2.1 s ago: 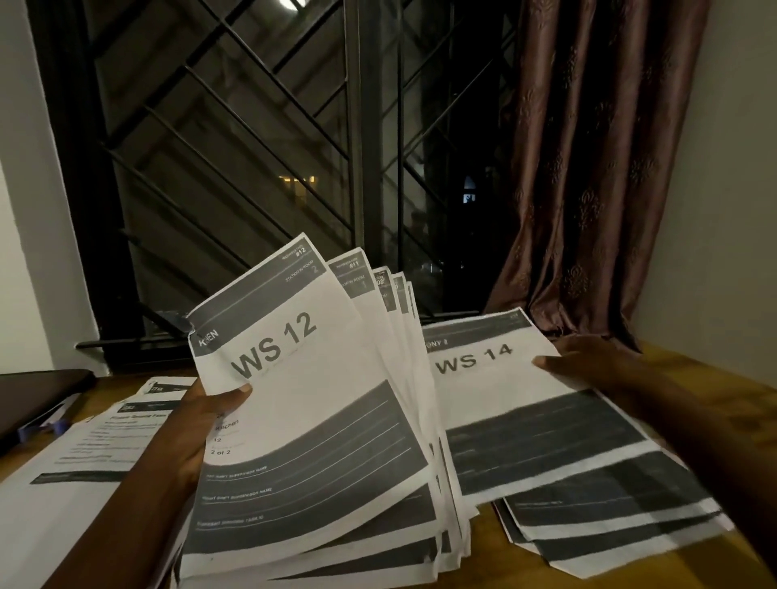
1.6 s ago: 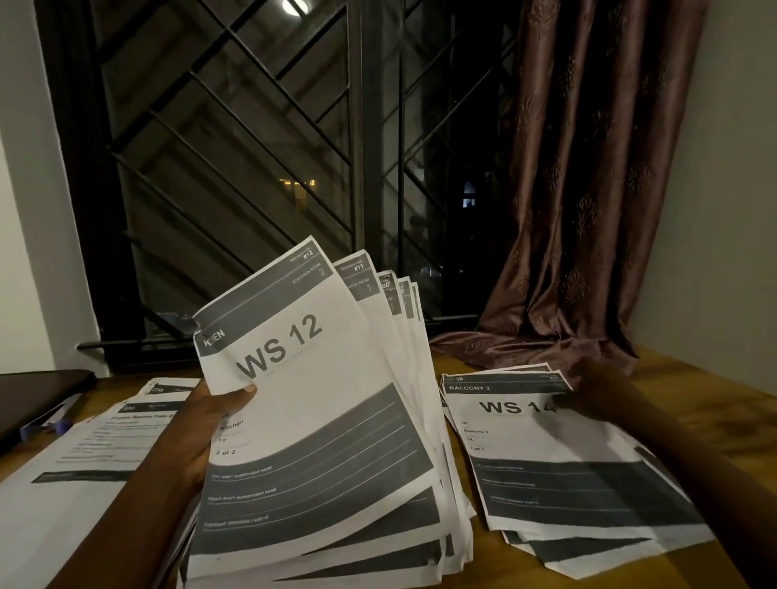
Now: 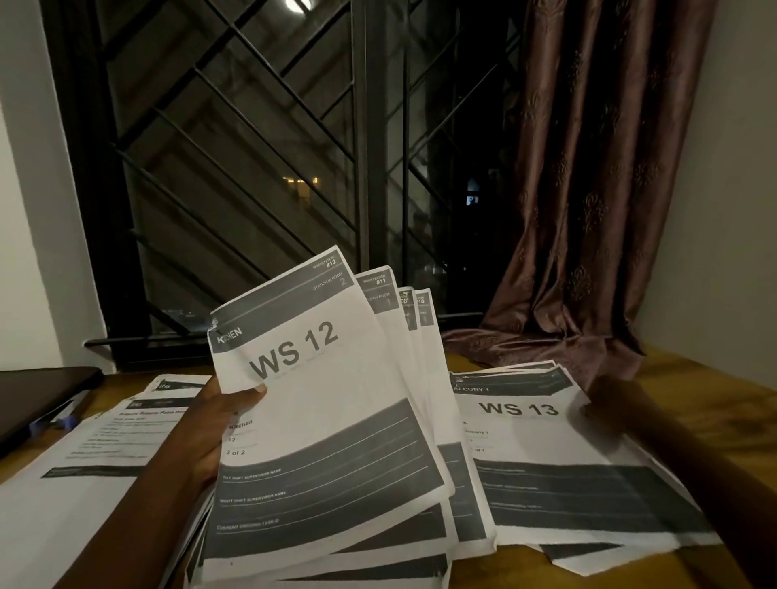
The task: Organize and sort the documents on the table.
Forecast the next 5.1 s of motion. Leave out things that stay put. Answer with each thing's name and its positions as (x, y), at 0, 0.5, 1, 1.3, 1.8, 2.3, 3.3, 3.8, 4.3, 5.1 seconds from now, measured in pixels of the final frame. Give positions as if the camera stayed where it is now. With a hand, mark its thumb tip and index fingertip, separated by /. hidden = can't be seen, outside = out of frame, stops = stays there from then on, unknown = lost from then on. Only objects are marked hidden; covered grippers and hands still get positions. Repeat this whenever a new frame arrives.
WS 13 sheet: (559, 455) (561, 475) (561, 475) (561, 475) hidden hidden hidden hidden hidden hidden
WS 12 sheet: (318, 410) (321, 411) (360, 398) (510, 363) (543, 439) (575, 442) hidden hidden hidden hidden
WS 11 sheet: (384, 301) (389, 310) (255, 474) (313, 421) (307, 419) (314, 427) (550, 451) (575, 461) hidden hidden
WS 08 sheets: hidden hidden hidden hidden hidden hidden (304, 414) (326, 424) (575, 450) (600, 438)
left hand: (276, 388)/(272, 379) (280, 390)/(279, 373) (277, 389)/(276, 362) (257, 382)/(254, 359) (245, 378)/(239, 357) (256, 380)/(250, 357) (241, 370)/(237, 358) (264, 367)/(260, 350) (435, 401)/(438, 353) (521, 397)/(475, 379)
right hand: (580, 403)/(593, 386) (448, 331)/(447, 334) (423, 351)/(433, 361) (544, 357)/(559, 347) (574, 409)/(608, 376) (378, 381)/(405, 365) (564, 421)/(587, 389) (431, 342)/(423, 348) (560, 380)/(567, 352) (590, 397)/(605, 390)

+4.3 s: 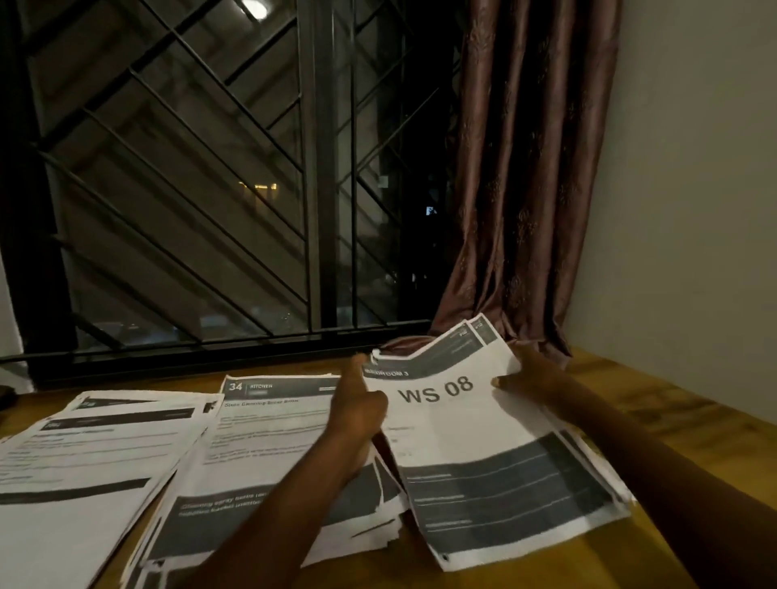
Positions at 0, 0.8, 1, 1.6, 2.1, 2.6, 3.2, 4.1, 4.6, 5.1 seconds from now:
WS 08 sheets: (480, 437) (516, 428) (511, 427) (413, 439) stops
34 Kitchen sheet: (261, 455) (261, 455) (261, 455) (289, 449) (277, 459) (320, 357) (279, 336) (200, 446) (149, 435) (179, 446)
732 Living Room sheet: hidden hidden hidden hidden hidden hidden hidden (300, 388) (338, 413) (353, 463)
left hand: (377, 404)/(381, 358) (459, 397)/(419, 382) (465, 380)/(426, 372) (210, 428)/(212, 421) (188, 440)/(195, 415) (199, 347)/(216, 355) (213, 301)/(195, 275) (138, 450)/(168, 407) (88, 435)/(114, 396) (108, 442)/(138, 398)
right hand: (491, 380)/(498, 354) (520, 394)/(534, 388) (517, 392)/(542, 380) (331, 410)/(364, 408) (307, 417)/(332, 410) (352, 335)/(360, 328) (330, 319)/(349, 288) (292, 389)/(294, 387) (379, 359)/(369, 362) (338, 398)/(366, 384)

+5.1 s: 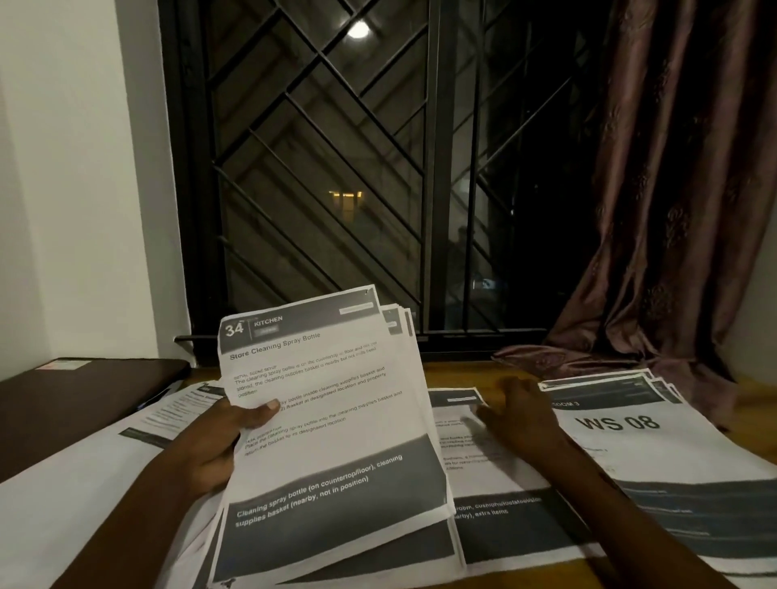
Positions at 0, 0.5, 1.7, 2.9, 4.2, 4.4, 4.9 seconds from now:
34 Kitchen sheet: (328, 431) (333, 431) (335, 436) (334, 438) (332, 432) (349, 432) (302, 421)
732 Living Room sheet: (492, 474) (546, 516) hidden hidden hidden hidden hidden
packaged snacks task sheet: hidden (467, 431) (492, 494) hidden hidden hidden hidden
85 Kitchen sheet: hidden hidden hidden hidden hidden (452, 395) (473, 409)
left hand: (287, 419)/(294, 382) (290, 426)/(300, 383) (289, 426)/(300, 383) (289, 425)/(300, 383) (289, 422)/(298, 382) (298, 416)/(301, 386) (257, 408)/(265, 396)
right hand: (471, 403)/(497, 392) (447, 381)/(454, 384) (419, 412)/(413, 409) (427, 391)/(409, 407) (410, 409)/(401, 410) (424, 395)/(431, 389) (505, 376)/(501, 370)

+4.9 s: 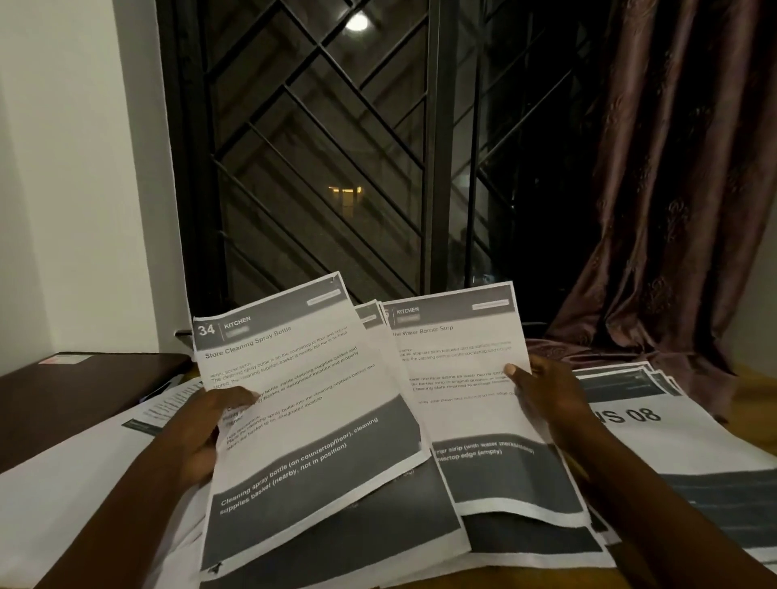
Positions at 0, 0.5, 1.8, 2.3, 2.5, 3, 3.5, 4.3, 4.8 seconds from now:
34 Kitchen sheet: (303, 413) (319, 437) (266, 302) (287, 295) (314, 305) (272, 306) (225, 497) (295, 431) (225, 420)
85 Kitchen sheet: (474, 401) (525, 339) (307, 424) (330, 430) (342, 444) (321, 424) (329, 415) (433, 406) (459, 441)
1206 Living Room sheet: hidden hidden (478, 416) (494, 484) (494, 484) hidden hidden hidden hidden
2641 Kitchen sheet: hidden hidden hidden (399, 336) (416, 368) (477, 423) (487, 446) (523, 534) hidden
left hand: (259, 400)/(267, 389) (271, 410)/(276, 394) (248, 397)/(256, 380) (268, 394)/(277, 376) (282, 401)/(293, 377) (253, 393)/(266, 372) (264, 395)/(276, 375) (278, 390)/(285, 388) (225, 374)/(232, 373)
right hand: (506, 368)/(502, 362) (585, 321)/(584, 322) (497, 363)/(493, 368) (457, 369)/(463, 382) (419, 407)/(404, 410) (511, 357)/(505, 364) (494, 391)/(494, 395) (470, 381)/(474, 384) (494, 410)/(505, 417)

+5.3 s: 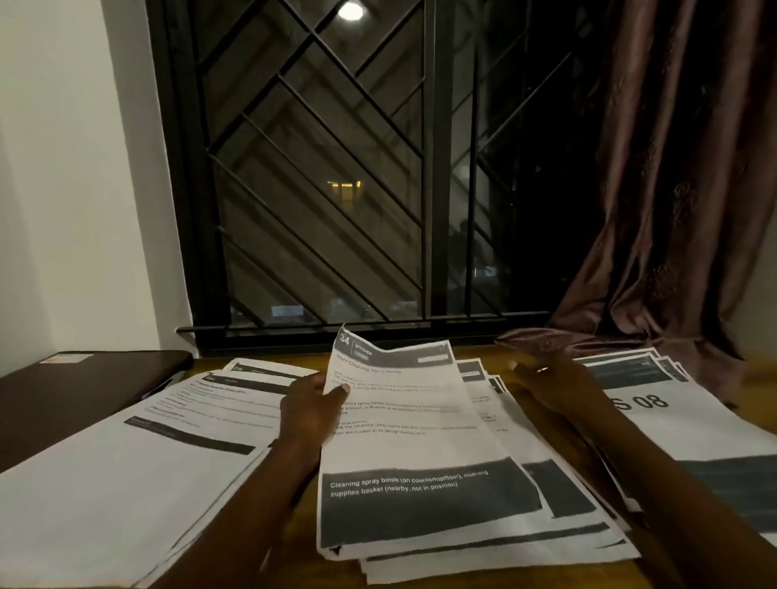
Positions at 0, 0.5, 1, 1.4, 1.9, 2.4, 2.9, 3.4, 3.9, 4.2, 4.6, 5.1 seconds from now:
34 Kitchen sheet: (413, 437) (465, 460) (466, 431) stops
stack of white sheets with thin stripes: (152, 461) (152, 461) (184, 472) (181, 463) (196, 471) (191, 440) (137, 303) (158, 465) (202, 484) (199, 479) (100, 300) (100, 333)
left hand: (347, 387)/(344, 384) (430, 429)/(379, 350) (194, 391)/(175, 360) (162, 421)/(153, 383) (190, 429)/(164, 389) (192, 400)/(173, 383) (113, 257)/(102, 232) (171, 397)/(149, 351) (197, 438)/(162, 395) (183, 428)/(171, 417) (76, 192)/(84, 179) (106, 299)/(109, 278)
right hand: (516, 361)/(523, 374) (476, 358)/(476, 352) (302, 368)/(315, 390) (310, 379)/(342, 372) (293, 374)/(315, 367) (271, 391)/(279, 377) (255, 287)/(255, 274) (255, 426)/(261, 414) (279, 423)/(281, 409) (274, 410)/(308, 357) (278, 212)/(280, 203) (223, 273)/(232, 258)

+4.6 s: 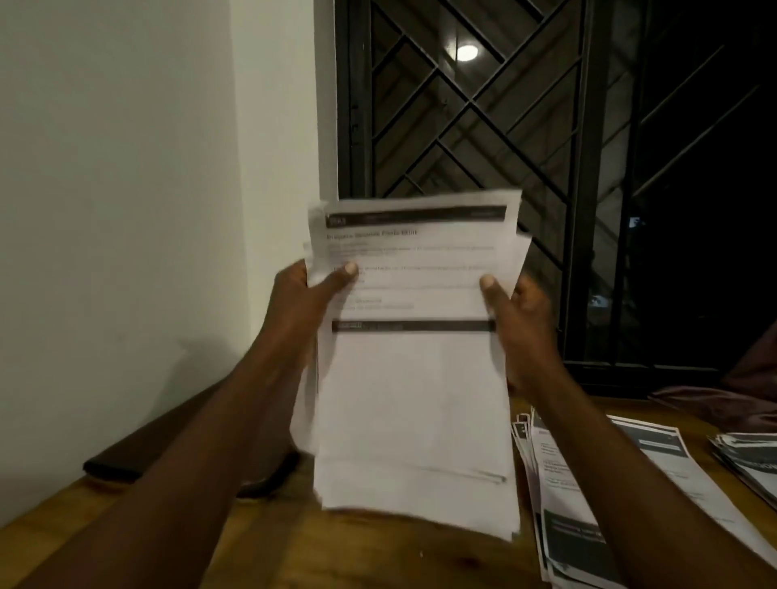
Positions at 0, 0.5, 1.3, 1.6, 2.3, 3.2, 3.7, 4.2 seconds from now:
stack of white sheets with thin stripes: (415, 358) (397, 378) (382, 412) (387, 439) (384, 453) stops
left hand: (355, 266)/(354, 254) (353, 340)/(348, 322) (344, 382)/(349, 359) (350, 409)/(353, 389) (348, 429)/(346, 402) stops
right hand: (484, 278)/(481, 268) (438, 326)/(445, 314) (450, 341)/(450, 333) (443, 383)/(449, 384) (469, 384)/(470, 378) (462, 390)/(455, 391) (468, 382)/(502, 356) (455, 396)/(450, 401)

